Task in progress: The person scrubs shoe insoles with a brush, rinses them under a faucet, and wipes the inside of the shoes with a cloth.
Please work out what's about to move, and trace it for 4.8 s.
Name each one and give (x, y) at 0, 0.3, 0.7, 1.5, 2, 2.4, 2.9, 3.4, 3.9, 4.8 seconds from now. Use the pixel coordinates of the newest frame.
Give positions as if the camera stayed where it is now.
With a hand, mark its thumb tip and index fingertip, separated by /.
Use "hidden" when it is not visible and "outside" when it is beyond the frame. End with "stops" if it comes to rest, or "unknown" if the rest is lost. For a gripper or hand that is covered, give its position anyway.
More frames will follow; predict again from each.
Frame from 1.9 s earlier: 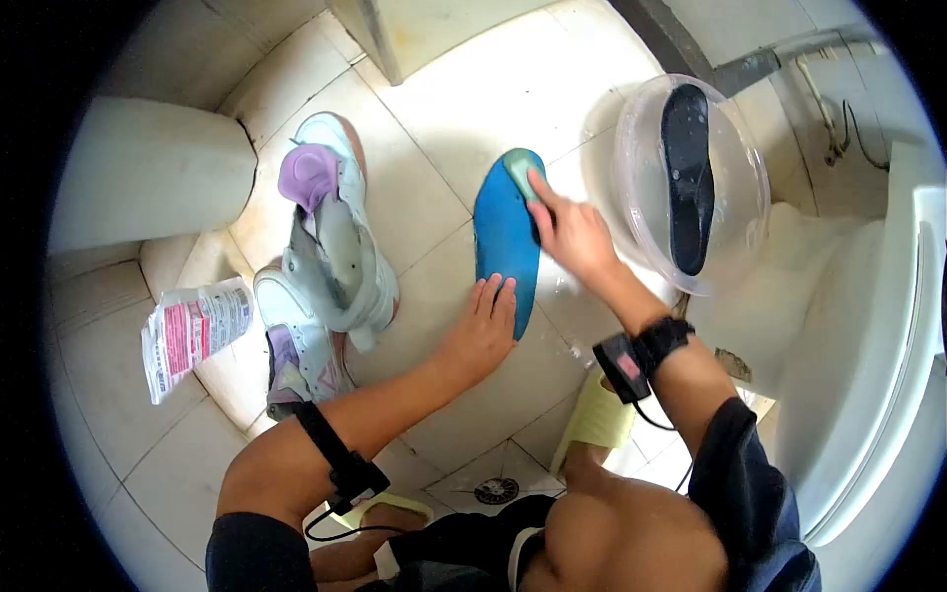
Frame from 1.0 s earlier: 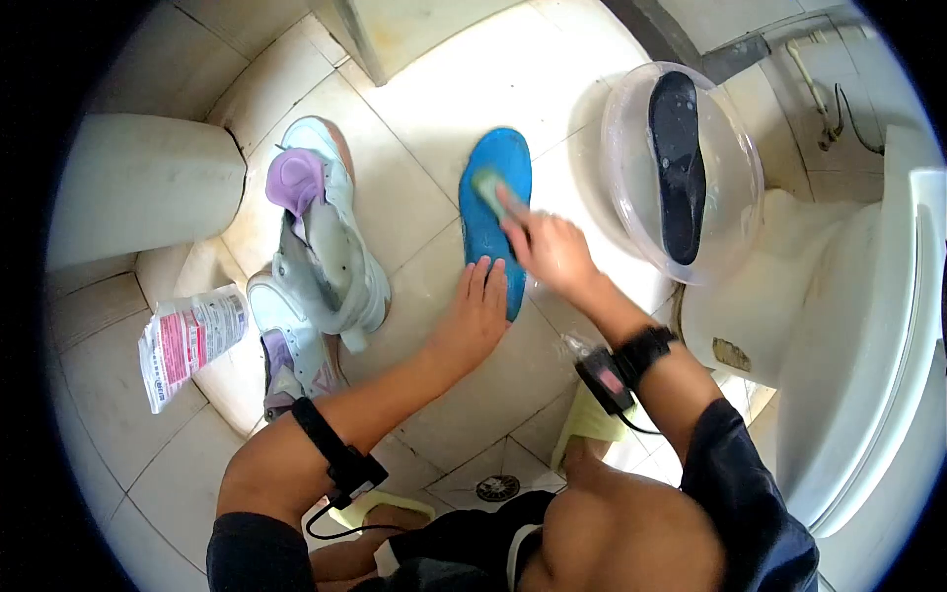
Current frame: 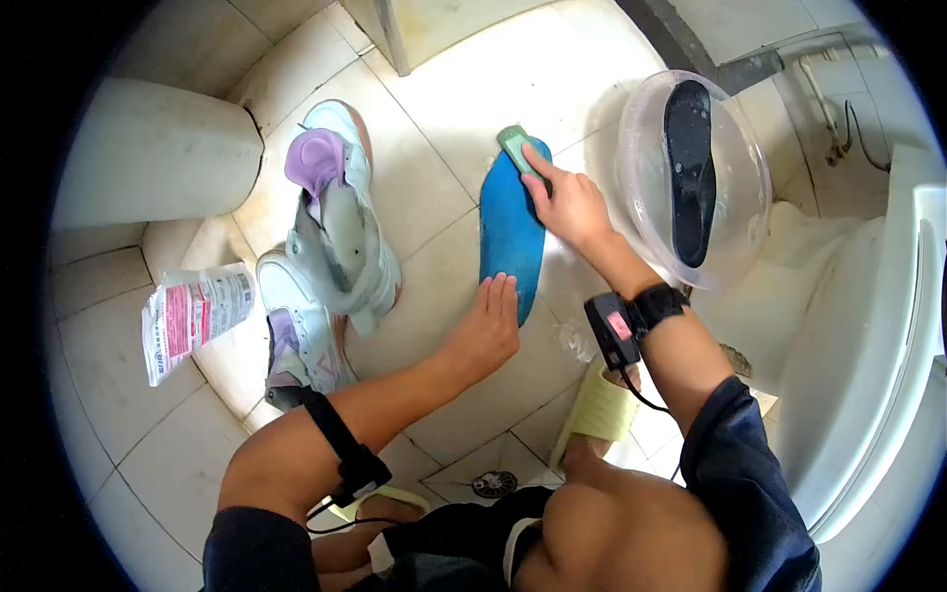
blue and black insole: (512, 229) (515, 224) (518, 224) (503, 151) (505, 215) (513, 225) (528, 121) (503, 242) (517, 248) (507, 255)
green scrub brush: (524, 158) (540, 178) (540, 290) (513, 182) (514, 272) (518, 285) (575, 222) (526, 247) (520, 280) (519, 234)
left hand: (507, 321)/(509, 287) (505, 321)/(509, 287) (509, 323)/(508, 287) (498, 351)/(502, 331) (483, 187)/(472, 170) (503, 177)/(488, 154) (528, 104)/(524, 98) (514, 336)/(515, 338) (478, 324)/(494, 294) (491, 332)/(498, 298)
right hand: (531, 193)/(533, 160) (547, 221)/(541, 190) (547, 307)/(540, 270) (521, 208)/(519, 174) (526, 302)/(515, 262) (534, 314)/(521, 276) (571, 258)/(575, 212) (537, 273)/(530, 236) (536, 308)/(525, 275) (531, 260)/(527, 226)

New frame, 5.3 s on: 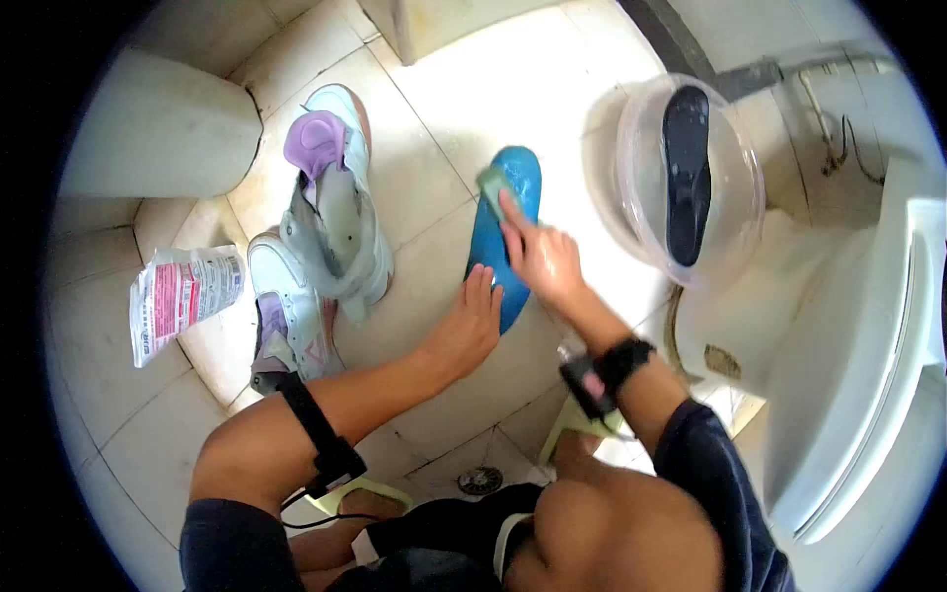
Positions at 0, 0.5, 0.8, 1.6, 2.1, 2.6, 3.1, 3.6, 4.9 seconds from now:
blue and black insole: (497, 240) (498, 226) (502, 212) (507, 203) (526, 148) (724, 12) (706, 8) outside outside
green scrub brush: (499, 195) (517, 178) (524, 130) hidden hidden outside hidden (721, 86) (713, 184)
left hand: (483, 322)/(492, 287) (500, 324)/(497, 274) (501, 307)/(494, 255) (519, 246)/(483, 192) (523, 153)/(502, 112) outside outside outside unknown
right hand: (507, 229)/(506, 193) (518, 206)/(520, 175) (524, 150)/(527, 129) unknown

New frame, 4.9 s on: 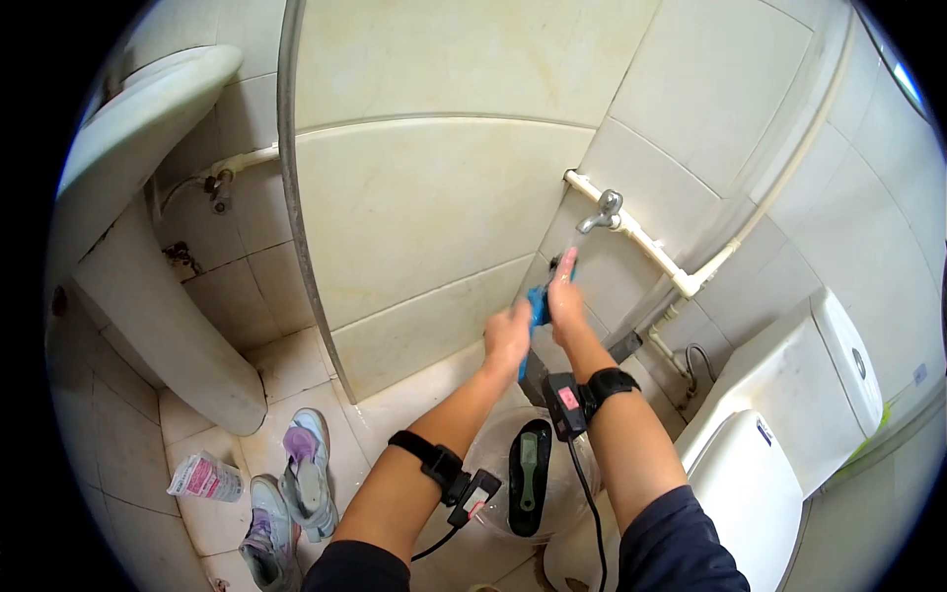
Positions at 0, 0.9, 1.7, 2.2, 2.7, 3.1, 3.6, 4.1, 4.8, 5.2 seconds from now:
blue and black insole: (537, 306) (534, 284) (558, 274) (534, 287) (532, 276) (529, 273) (532, 280) (384, 404) (357, 460) (342, 486)
metal faucet handle: (610, 203) (610, 203) (610, 203) (610, 203) (609, 202) (608, 201) (602, 197) (630, 187) stops
left hand: (523, 296)/(526, 319) (523, 256)/(514, 262) (548, 250)/(555, 258) (518, 246)/(529, 253) (626, 191)/(604, 185) (624, 204)/(604, 200) (604, 194)/(589, 196) (354, 365)/(350, 356) (325, 444)/(323, 423) (327, 454)/(338, 448)
right hand: (567, 259)/(547, 285) (529, 244)/(511, 257) (553, 251)/(547, 255) (536, 252)/(530, 250) (534, 244)/(532, 244) (541, 237)/(533, 239) (533, 240)/(534, 269) (369, 364)/(371, 387) (349, 429)/(338, 431) (333, 440)/(312, 451)

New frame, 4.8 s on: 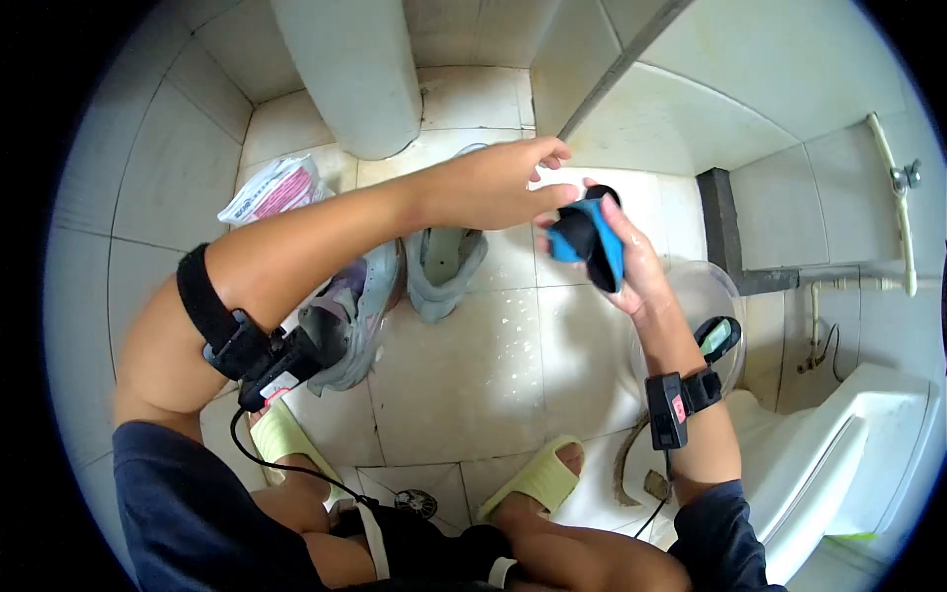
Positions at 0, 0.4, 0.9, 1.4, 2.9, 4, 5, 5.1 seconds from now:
blue and black insole: (589, 237) (572, 267) (488, 172) (488, 219) (615, 202) (701, 178) (829, 209) (827, 207)
left hand: (570, 193)/(564, 165) (584, 209)/(586, 209) (449, 64)/(450, 62) (478, 212)/(476, 213) (608, 189)/(586, 203) (716, 155)/(690, 177) (835, 195)/(826, 204) (833, 193)/(824, 203)
right hand: (610, 189)/(574, 186) (621, 194)/(531, 196) (523, 261)/(511, 250) (570, 151)/(567, 154) (677, 139)/(649, 130) (753, 134)/(737, 144) (923, 166)/(917, 177) (923, 167)/(918, 178)

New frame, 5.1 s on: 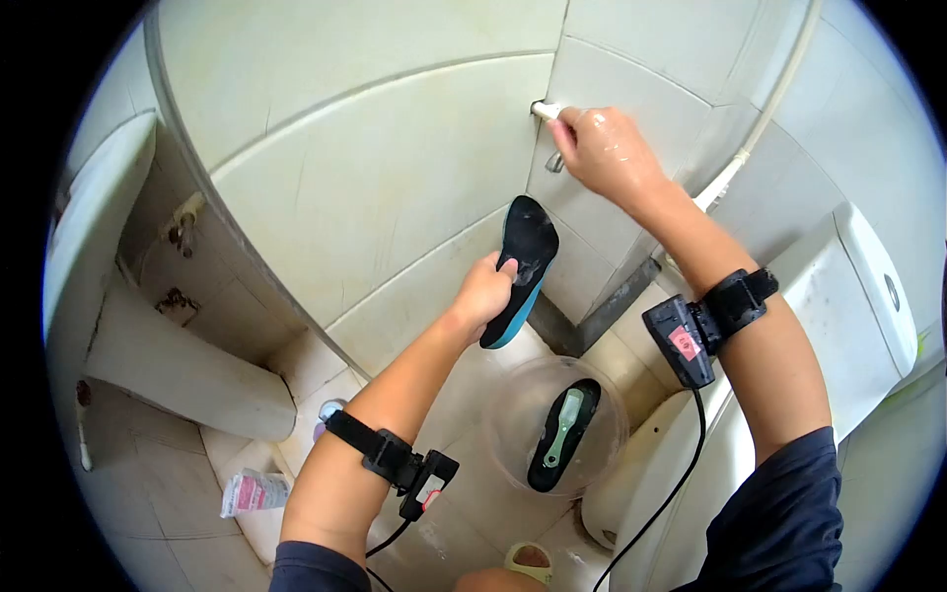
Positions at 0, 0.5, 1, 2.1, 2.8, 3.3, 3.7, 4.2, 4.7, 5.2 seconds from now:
blue and black insole: (522, 272) (526, 255) (519, 244) (508, 222) (523, 199) (524, 215) (511, 225) (511, 236) (530, 238) (504, 280)
left hand: (515, 259)/(522, 268) (522, 246)/(529, 238) (513, 269)/(515, 273) (500, 179)/(498, 199) (538, 196)/(526, 173) (523, 186)/(518, 202) (502, 179)/(512, 203) (500, 227)/(494, 215) (526, 241)/(531, 255) (482, 342)/(484, 298)
right hand: (554, 119)/(568, 131) (566, 200)/(603, 151) (540, 197)/(519, 196) (525, 183)/(503, 185) (542, 170)/(516, 176) (528, 195)/(506, 200) (533, 198)/(505, 219) (526, 230)/(525, 220) (541, 233)/(535, 214) (528, 215)/(526, 214)

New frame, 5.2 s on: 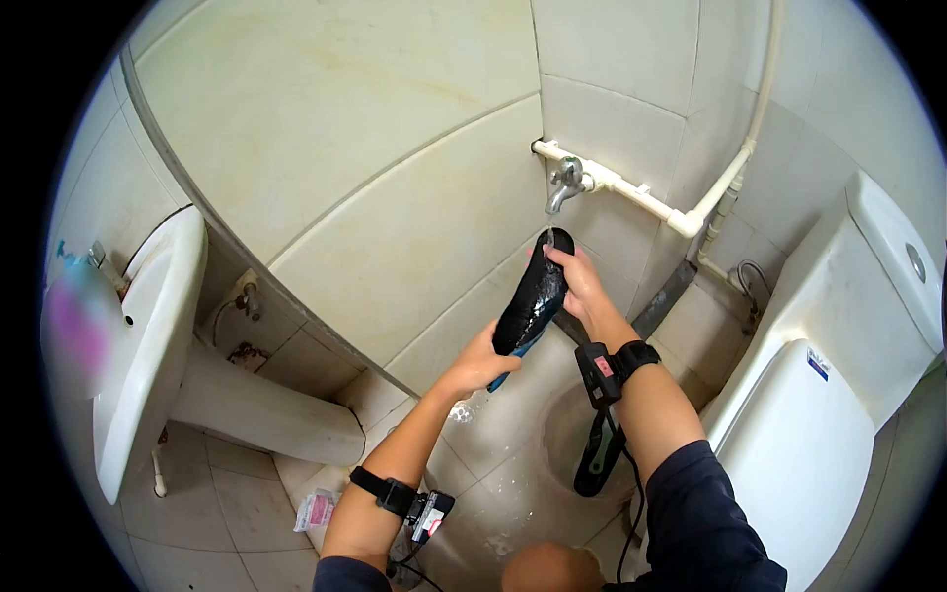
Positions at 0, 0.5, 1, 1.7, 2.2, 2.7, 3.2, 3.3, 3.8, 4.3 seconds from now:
blue and black insole: (533, 305) (518, 339) (510, 309) (530, 292) (538, 288) (528, 275) (536, 267) (540, 264) (505, 302) (531, 301)
left hand: (517, 359)/(517, 322) (517, 348)/(511, 341) (486, 325)/(500, 339) (524, 342)/(522, 332) (518, 334)/(519, 329) (520, 325)/(521, 335) (516, 322)/(519, 333) (514, 318)/(518, 328) (472, 289)/(473, 285) (501, 271)/(490, 260)
right hand: (546, 245)/(545, 244) (543, 241)/(528, 252) (522, 240)/(513, 246) (552, 222)/(518, 235) (540, 248)/(534, 245) (535, 244)/(504, 260) (545, 223)/(527, 243) (553, 226)/(535, 245) (525, 330)/(548, 338) (542, 251)/(512, 265)

